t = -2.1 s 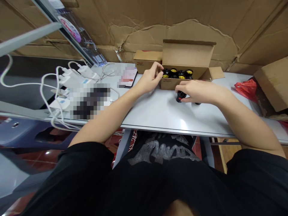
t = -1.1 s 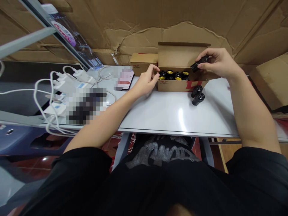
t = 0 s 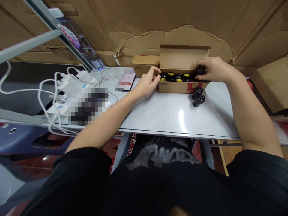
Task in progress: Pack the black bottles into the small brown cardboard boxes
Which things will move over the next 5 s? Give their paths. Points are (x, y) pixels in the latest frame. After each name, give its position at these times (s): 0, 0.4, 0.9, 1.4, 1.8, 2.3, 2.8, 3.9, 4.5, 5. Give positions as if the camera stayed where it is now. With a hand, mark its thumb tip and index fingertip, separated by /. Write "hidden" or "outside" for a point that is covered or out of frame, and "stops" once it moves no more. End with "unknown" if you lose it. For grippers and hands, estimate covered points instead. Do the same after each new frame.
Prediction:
black bottle with red label and yellow end: (200, 71) (195, 75) (203, 67) (203, 65) (200, 67) (202, 68) (200, 67) (199, 67) (199, 70) (200, 71)
right hand: (196, 78)/(192, 73) (194, 80)/(191, 76) (202, 73)/(201, 67) (202, 70)/(201, 63) (199, 74)/(199, 65) (200, 74)/(200, 66) (198, 72)/(200, 65) (198, 73)/(199, 64) (197, 75)/(199, 68) (198, 77)/(199, 69)

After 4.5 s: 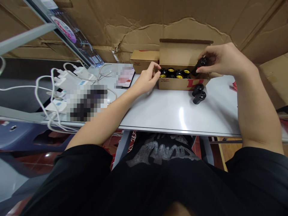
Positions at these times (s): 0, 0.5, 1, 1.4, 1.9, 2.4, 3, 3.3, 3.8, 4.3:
black bottle with red label and yellow end: (200, 66) (201, 67) (199, 73) (196, 76) (203, 67) (205, 63) (201, 71) (196, 76) stops
right hand: (198, 71)/(200, 64) (199, 73)/(200, 65) (198, 81)/(195, 73) (202, 77)/(193, 74) (204, 68)/(203, 61) (209, 69)/(203, 54) (200, 74)/(200, 69) (198, 77)/(194, 75) (198, 75)/(192, 76) (201, 71)/(205, 73)

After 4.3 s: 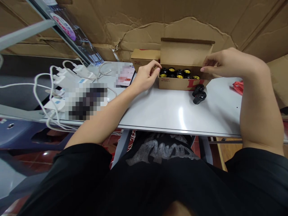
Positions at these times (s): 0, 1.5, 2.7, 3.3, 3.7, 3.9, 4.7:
black bottle with red label and yellow end: (198, 89) (178, 81) (204, 59) (203, 61) (204, 59) (204, 60) (202, 60)
left hand: (162, 68)/(160, 70) (178, 96)/(171, 87) (162, 68)/(159, 72) (159, 68)/(156, 67) stops
right hand: (201, 71)/(205, 74) (177, 89)/(170, 80) (197, 67)/(201, 58) (197, 72)/(200, 59) (198, 70)/(201, 57) (198, 70)/(201, 57) (195, 67)/(198, 59)

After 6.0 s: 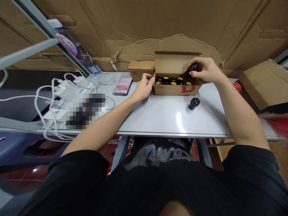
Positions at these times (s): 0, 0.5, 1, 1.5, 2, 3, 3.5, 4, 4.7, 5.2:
black bottle with red label and yellow end: (190, 70) (190, 71) (190, 70) (191, 70) (190, 75) (188, 75) (191, 77) hidden hidden hidden
right hand: (188, 76)/(188, 69) (185, 79)/(187, 69) (185, 78)/(188, 67) (185, 77)/(189, 68) (185, 82)/(187, 74) (184, 80)/(184, 77) (191, 78)/(190, 78) unknown

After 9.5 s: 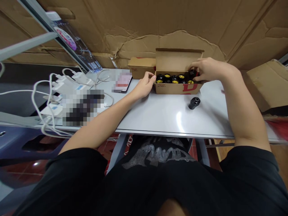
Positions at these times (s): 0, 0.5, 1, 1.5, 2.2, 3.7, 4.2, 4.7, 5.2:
black bottle with red label and yellow end: (192, 73) (191, 73) (192, 73) (189, 77) stops
black bottle with red label and yellow end: (194, 103) (194, 103) (194, 103) (194, 103) (194, 103) (198, 73) (196, 74) stops
right hand: (196, 78)/(187, 74) (193, 77)/(186, 73) (196, 77)/(189, 73) (195, 78)/(186, 77) (195, 98)/(203, 92) (186, 86)/(185, 72) (189, 78)/(192, 67) (190, 77)/(190, 68) (186, 86)/(189, 67)

